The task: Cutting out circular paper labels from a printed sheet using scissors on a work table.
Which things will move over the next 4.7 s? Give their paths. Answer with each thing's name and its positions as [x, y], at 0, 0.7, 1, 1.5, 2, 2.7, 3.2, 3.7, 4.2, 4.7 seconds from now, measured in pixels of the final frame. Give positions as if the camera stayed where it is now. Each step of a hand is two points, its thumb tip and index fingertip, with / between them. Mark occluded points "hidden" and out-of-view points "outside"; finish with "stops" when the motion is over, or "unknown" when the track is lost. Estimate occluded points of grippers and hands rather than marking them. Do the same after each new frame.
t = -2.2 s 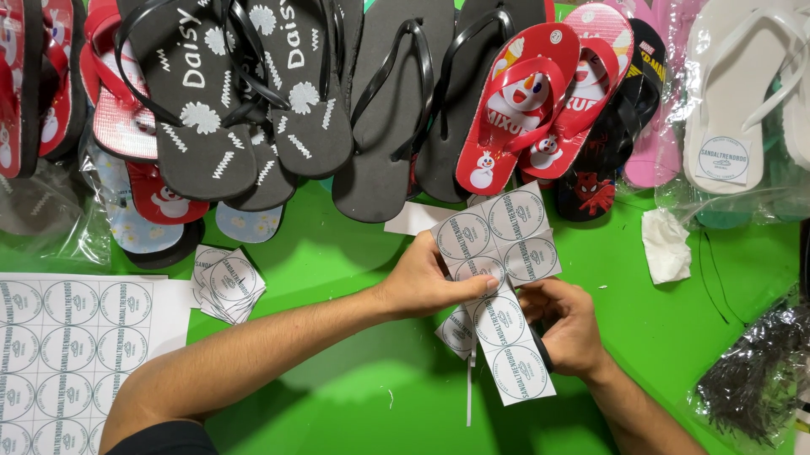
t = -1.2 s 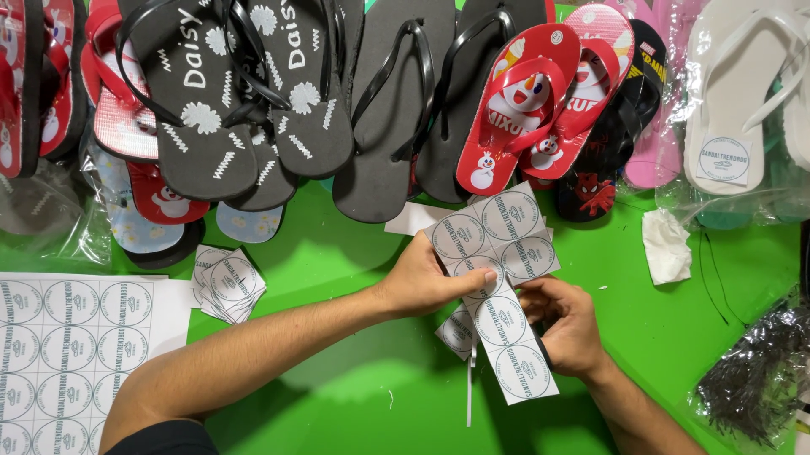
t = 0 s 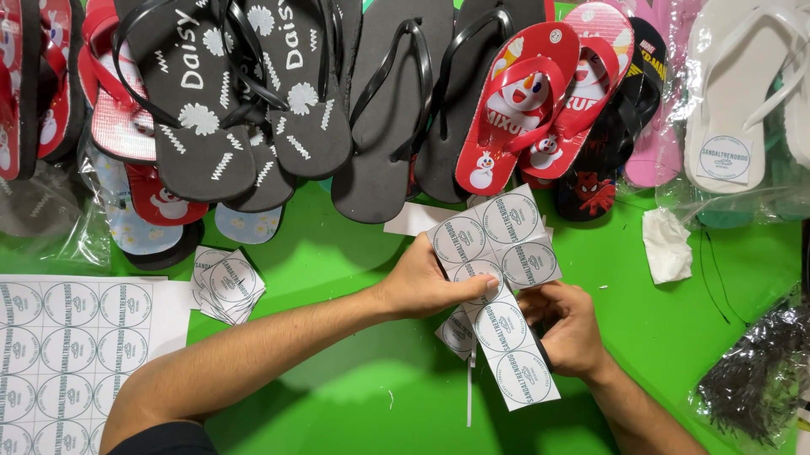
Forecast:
left hand: [493, 281]/[499, 259] [492, 275]/[494, 248] [491, 267]/[501, 252] [492, 275]/[498, 265] [492, 279]/[497, 271] [494, 276]/[501, 265] [494, 277]/[502, 262] [489, 275]/[495, 271] stops
right hand: [497, 338]/[505, 299] [497, 336]/[509, 298] [496, 335]/[509, 303] [498, 339]/[505, 288] [501, 338]/[506, 285] [495, 339]/[505, 302] [497, 337]/[506, 308] [496, 340]/[504, 293] [498, 337]/[506, 310] [495, 337]/[517, 322]

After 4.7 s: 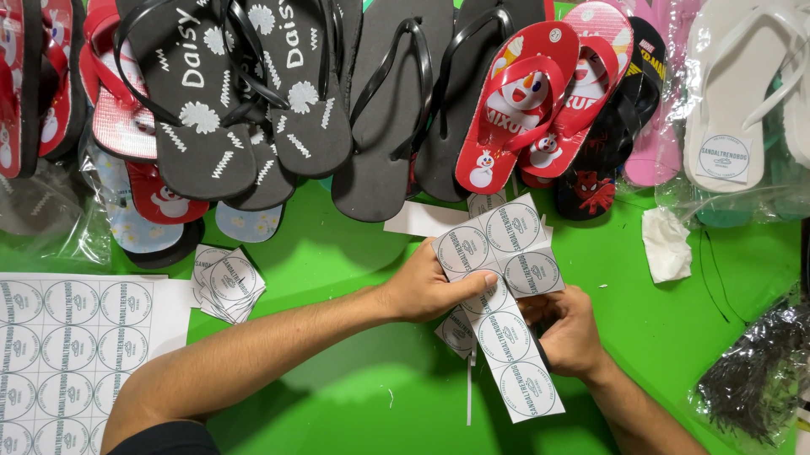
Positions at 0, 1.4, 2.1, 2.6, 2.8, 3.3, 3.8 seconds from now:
left hand: [491, 277]/[494, 275] [490, 275]/[480, 284] [491, 275]/[483, 284] [490, 274]/[482, 283] [490, 273]/[482, 279] [490, 272]/[471, 282] [492, 275]/[478, 285]
right hand: [495, 335]/[516, 320] [492, 338]/[501, 306] [492, 337]/[502, 310] [491, 337]/[502, 312] [490, 340]/[503, 312] [493, 338]/[510, 319] [493, 343]/[502, 307]

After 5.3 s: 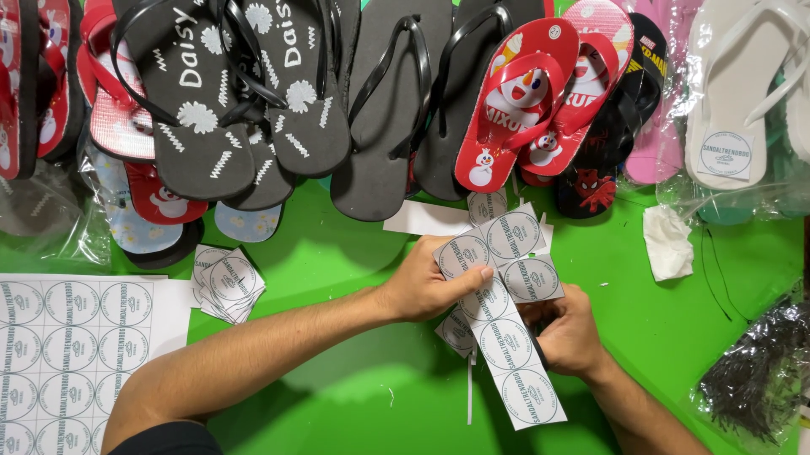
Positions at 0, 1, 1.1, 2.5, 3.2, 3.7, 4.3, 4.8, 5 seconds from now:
printed sheet of round labels: [496, 303] [497, 309] [498, 308] [484, 299] [494, 305] [497, 318] [503, 334] stops
black-handled scissors: [537, 344] [537, 346] [537, 346] [527, 329] [533, 341] [529, 330] [534, 337] stops
left hand: [487, 270]/[465, 281] [489, 275]/[468, 285] [489, 273]/[466, 284] [483, 266]/[473, 278] [490, 266]/[455, 285] [493, 272]/[455, 290] stops
right hand: [491, 340]/[509, 319] [491, 346]/[501, 308] [492, 341]/[507, 315] [501, 332]/[508, 259] [494, 340]/[506, 288] [498, 339]/[508, 283] [495, 340]/[504, 284] [496, 340]/[509, 290] [497, 340]/[511, 287]

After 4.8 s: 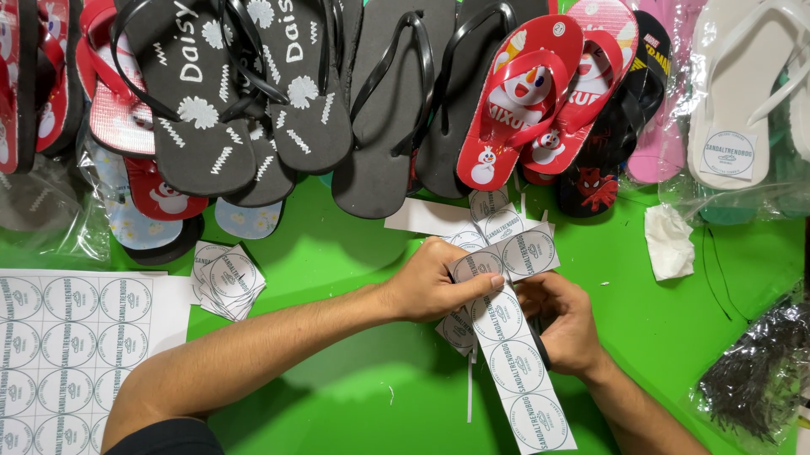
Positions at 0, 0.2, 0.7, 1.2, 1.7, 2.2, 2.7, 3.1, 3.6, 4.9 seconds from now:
left hand: [499, 280]/[454, 290] [498, 279]/[455, 291] [496, 279]/[459, 294] [497, 279]/[456, 292] [496, 279]/[461, 294] [490, 266]/[470, 287] [496, 272]/[458, 289] [495, 273]/[457, 290] [496, 274]/[454, 289] [498, 279]/[458, 293]

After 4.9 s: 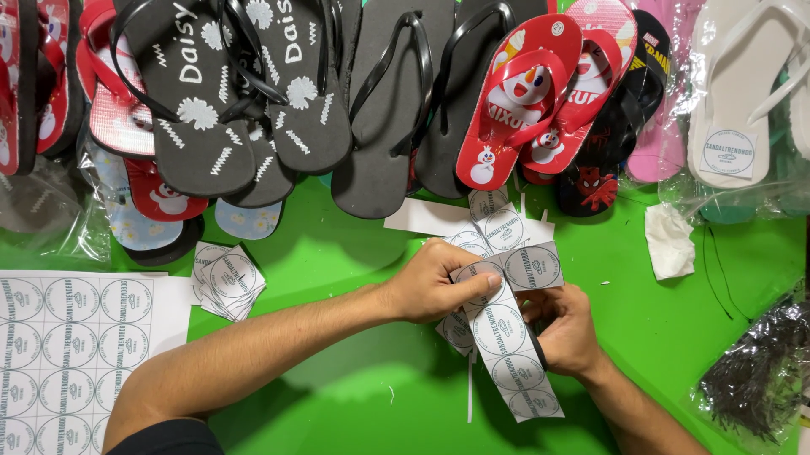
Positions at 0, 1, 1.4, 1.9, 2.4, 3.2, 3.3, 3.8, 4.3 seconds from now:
right hand: [498, 333]/[502, 281] [492, 333]/[500, 297] [492, 336]/[500, 300] [496, 333]/[500, 288] [492, 335]/[495, 295] [493, 332]/[505, 303] [490, 335]/[506, 309] [490, 336]/[498, 294] [491, 339]/[499, 295]

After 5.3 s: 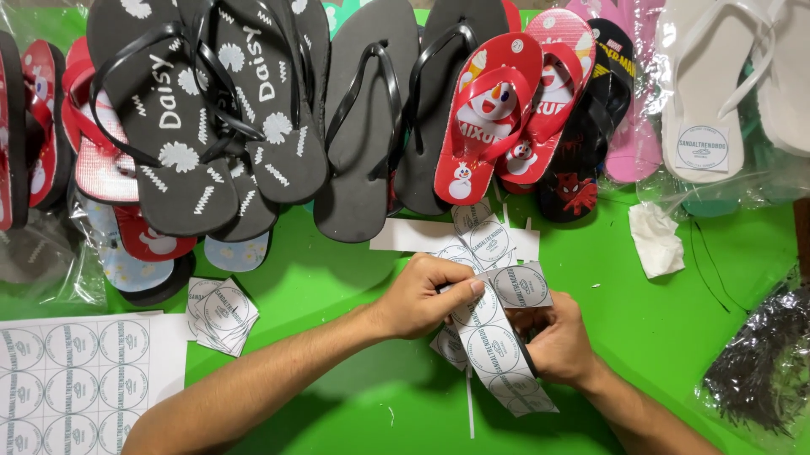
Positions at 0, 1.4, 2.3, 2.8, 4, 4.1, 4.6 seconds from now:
printed sheet of round labels: [492, 341] [492, 343] [491, 342] [490, 345] [471, 348] [467, 349] [445, 334]
black-handled scissors: [524, 354] [521, 356] [521, 355] [521, 356] [511, 334] [509, 332] [511, 328]
single square paper label: hidden hidden hidden hidden [512, 281] [512, 274] [497, 258]
left hand: [481, 282]/[440, 301] [487, 287]/[445, 300] [485, 287]/[445, 305] [485, 291]/[444, 305] [473, 287]/[434, 299] [471, 301]/[447, 317] [452, 298]/[440, 298]
right hand: [483, 346]/[492, 318] [482, 356]/[488, 312] [484, 352]/[493, 319] [485, 352]/[498, 321] [488, 351]/[482, 274] [487, 355]/[490, 267] [487, 346]/[479, 305]

